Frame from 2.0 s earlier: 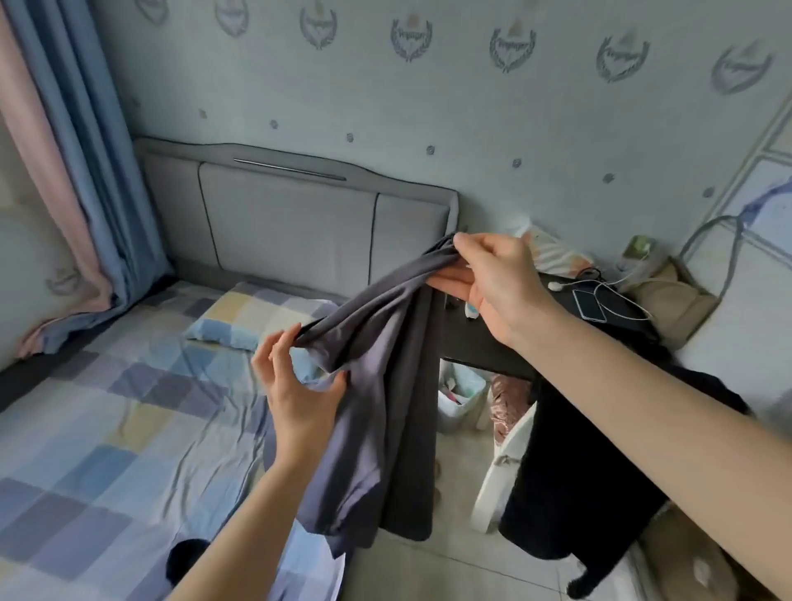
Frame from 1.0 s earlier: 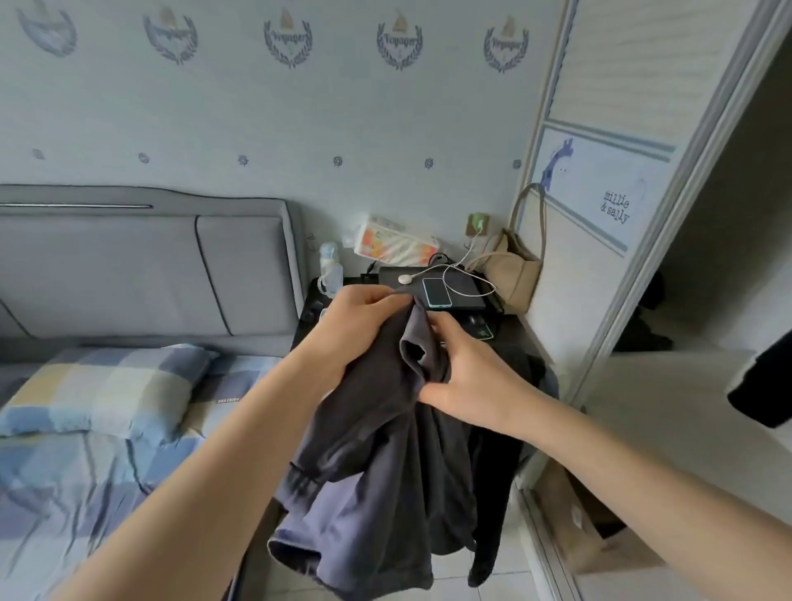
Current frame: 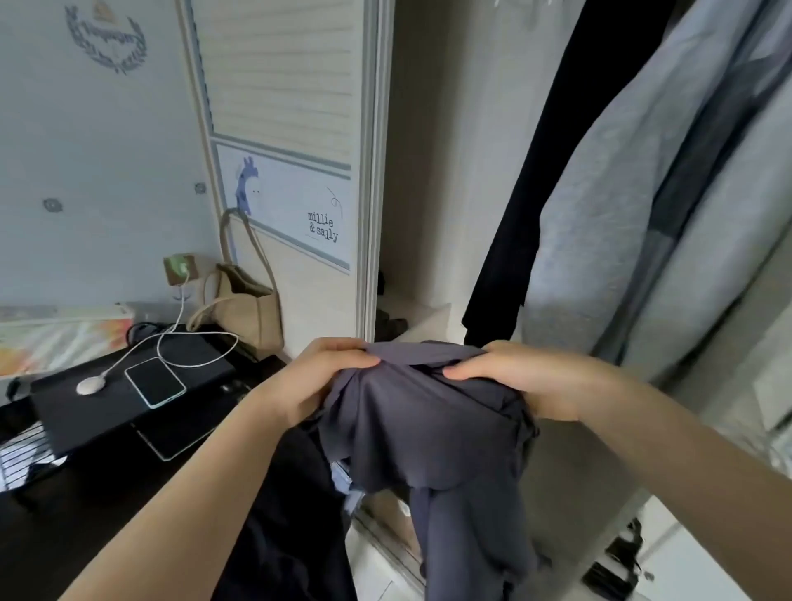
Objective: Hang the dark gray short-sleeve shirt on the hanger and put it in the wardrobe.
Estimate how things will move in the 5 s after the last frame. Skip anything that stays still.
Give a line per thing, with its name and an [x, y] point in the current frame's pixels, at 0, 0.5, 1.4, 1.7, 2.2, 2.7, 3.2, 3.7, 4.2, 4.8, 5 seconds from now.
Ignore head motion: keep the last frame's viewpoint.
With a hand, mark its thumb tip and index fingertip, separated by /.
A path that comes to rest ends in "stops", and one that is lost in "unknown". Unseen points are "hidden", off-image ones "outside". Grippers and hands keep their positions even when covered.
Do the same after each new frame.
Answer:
dark gray short-sleeve shirt: [439, 452] [445, 455] [442, 434] [418, 413] [454, 360] [466, 227] [457, 164] [456, 157] [443, 171] [427, 240] [416, 269]
white wire hanger: hidden hidden hidden hidden outside outside outside outside outside [526, 20] [507, 103]
left hand: [378, 363]/[383, 364] [481, 382]/[446, 411] [412, 337]/[420, 334] [376, 346]/[367, 342] [408, 250]/[411, 247] [468, 120]/[465, 122] [453, 77]/[451, 79] [455, 89]/[459, 91] [445, 103]/[446, 107] [439, 139]/[441, 130] [428, 165]/[433, 160]
right hand: [438, 379]/[438, 384] [508, 315]/[509, 313] [549, 377]/[554, 378] [549, 336]/[544, 321] [566, 321]/[565, 332] [529, 127]/[534, 104] outside outside outside [613, 44]/[596, 55] [614, 118]/[597, 134]

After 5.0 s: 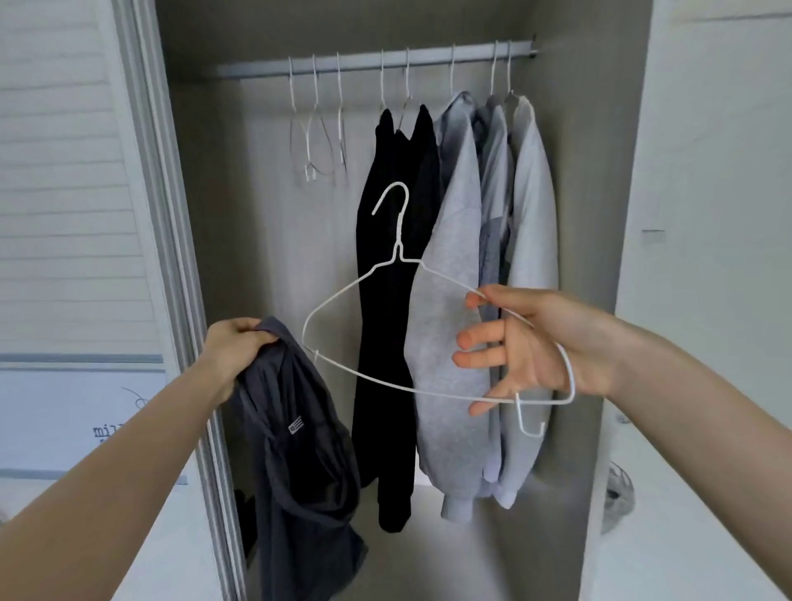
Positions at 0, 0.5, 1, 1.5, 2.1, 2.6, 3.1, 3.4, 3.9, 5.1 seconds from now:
dark gray short-sleeve shirt: [297, 465] [311, 501] [413, 486] [373, 492] [352, 498] [370, 490] [453, 508] [447, 502] [386, 500] [483, 460]
white wire hanger: [408, 322] [452, 395] [451, 371] [440, 344] [357, 369] [324, 371] [403, 368] [370, 347] [383, 351] [479, 290]
left hand: [274, 340]/[277, 333] [311, 350]/[320, 351] [379, 309]/[369, 318] [378, 299]/[359, 322] [306, 304]/[295, 328] [275, 317]/[277, 336] [369, 345]/[361, 372] [323, 320]/[328, 343] [341, 322]/[334, 338] [325, 301]/[308, 347]
right hand: [474, 299]/[468, 314] [527, 382]/[523, 402] [522, 374]/[510, 396] [455, 497]/[437, 458] [467, 505]/[478, 495] [516, 411]/[521, 405] [440, 340]/[408, 280] [477, 344]/[499, 369] [447, 319]/[453, 338] [510, 291]/[503, 316]

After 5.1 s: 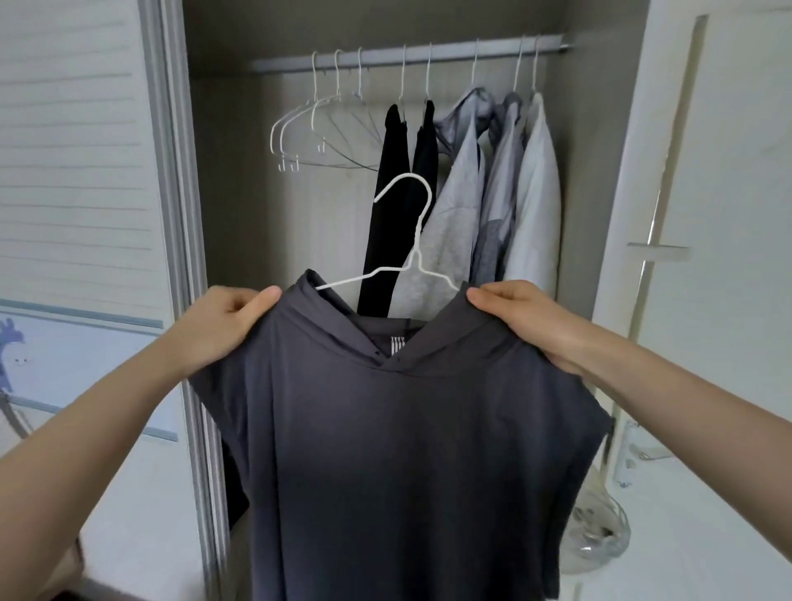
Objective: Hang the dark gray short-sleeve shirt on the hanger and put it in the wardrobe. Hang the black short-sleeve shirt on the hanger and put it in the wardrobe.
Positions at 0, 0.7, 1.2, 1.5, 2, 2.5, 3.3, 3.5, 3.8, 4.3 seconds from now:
dark gray short-sleeve shirt: [402, 452] [370, 343] [350, 242] [353, 219] [361, 201] [349, 218] [363, 392] hidden hidden hidden
white wire hanger: [408, 283] [356, 197] [365, 80] [367, 65] [355, 97] [354, 104] hidden hidden hidden hidden
left hand: [279, 281]/[270, 324] [296, 214]/[296, 209] [377, 228]/[352, 148] [330, 214]/[339, 208] [361, 257]/[339, 204] [344, 266]/[348, 231] outside unknown
right hand: [465, 290]/[455, 314] [406, 206]/[402, 225] [359, 84]/[363, 86] [361, 79]/[365, 81] [360, 111]/[354, 117] [354, 182]/[358, 140] [63, 585]/[33, 547] unknown

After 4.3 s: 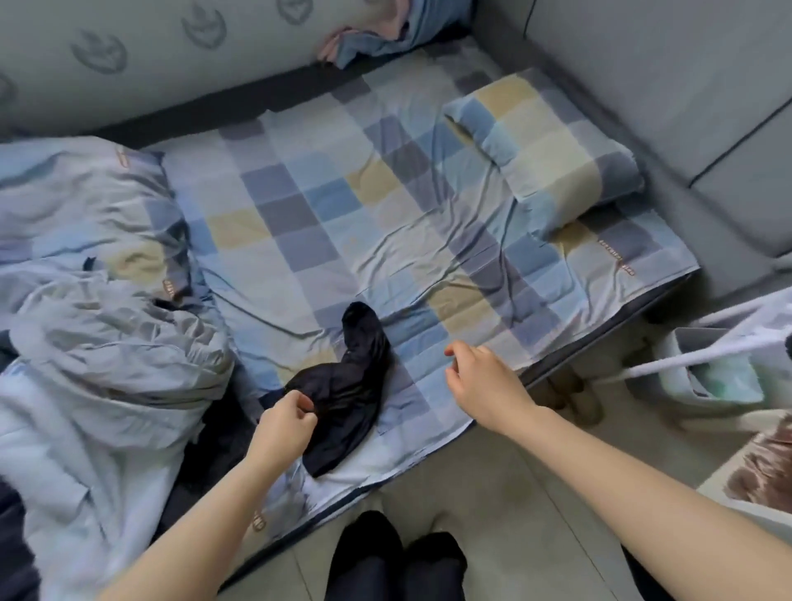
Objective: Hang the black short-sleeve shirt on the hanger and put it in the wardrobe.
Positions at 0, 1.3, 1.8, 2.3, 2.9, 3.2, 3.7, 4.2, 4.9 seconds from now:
black short-sleeve shirt: [340, 394] [331, 374] [339, 342] [431, 339] [726, 268] [757, 226] outside hidden hidden
left hand: [307, 415]/[312, 410] [251, 386]/[256, 385] [262, 298]/[271, 301] outside outside outside unknown
right hand: [451, 365]/[449, 351] [415, 356]/[412, 356] [399, 313]/[392, 309] [545, 199]/[577, 230] outside outside outside outside unknown

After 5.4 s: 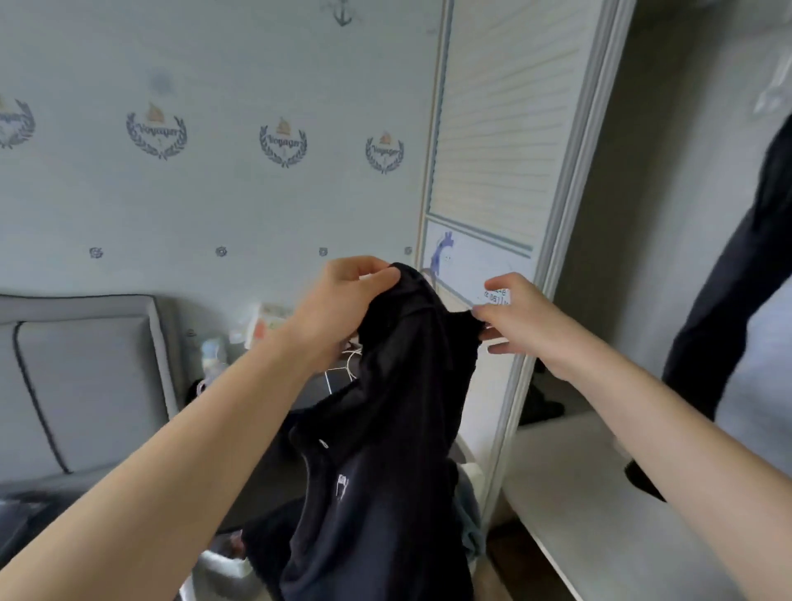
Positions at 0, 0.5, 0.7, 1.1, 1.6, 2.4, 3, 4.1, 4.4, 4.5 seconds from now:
black short-sleeve shirt: [390, 452] [478, 366] [499, 349] [557, 369] [549, 342] [639, 373] [607, 343] [602, 243] [619, 224] [622, 221]
left hand: [395, 273]/[402, 288] [509, 207]/[502, 213] [509, 212]/[503, 213] [604, 266]/[605, 263] [601, 225]/[602, 231] [621, 197]/[627, 199] [570, 242]/[579, 247] [642, 161]/[635, 177] [655, 134]/[647, 149] [657, 134]/[649, 147]
right hand: [476, 310]/[480, 290] [529, 315]/[554, 311] [584, 280]/[579, 293] [603, 246]/[601, 254] [633, 294]/[625, 303] [773, 311]/outside [766, 242]/[761, 263] [786, 31]/outside outside outside

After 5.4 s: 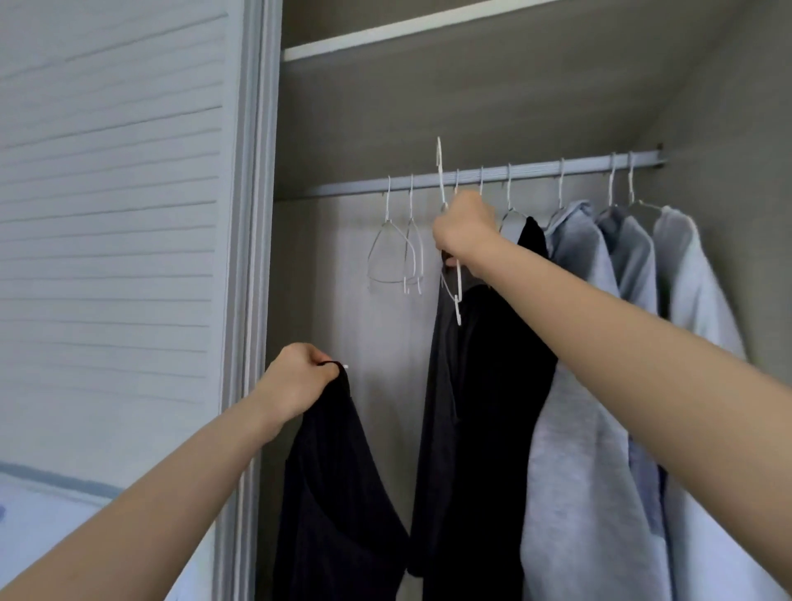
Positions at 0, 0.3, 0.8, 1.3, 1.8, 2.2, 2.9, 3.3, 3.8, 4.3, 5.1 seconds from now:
black short-sleeve shirt: [334, 502] outside outside outside outside outside outside outside outside outside outside
white wire hanger: [449, 242] [485, 333] hidden outside outside outside outside outside [537, 518] [572, 490] [382, 253]
left hand: [331, 369]/[334, 377] [322, 437]/[319, 438] [282, 495]/[266, 521] [474, 496]/[471, 548] [494, 455]/[481, 490] [452, 434]/[450, 470] [383, 480]/[388, 464] [512, 548]/[519, 518] [369, 470]/[365, 528] [311, 461]/[298, 527] [486, 576]/[367, 383]
right hand: [447, 226]/[444, 228] [499, 285]/[490, 280] unknown

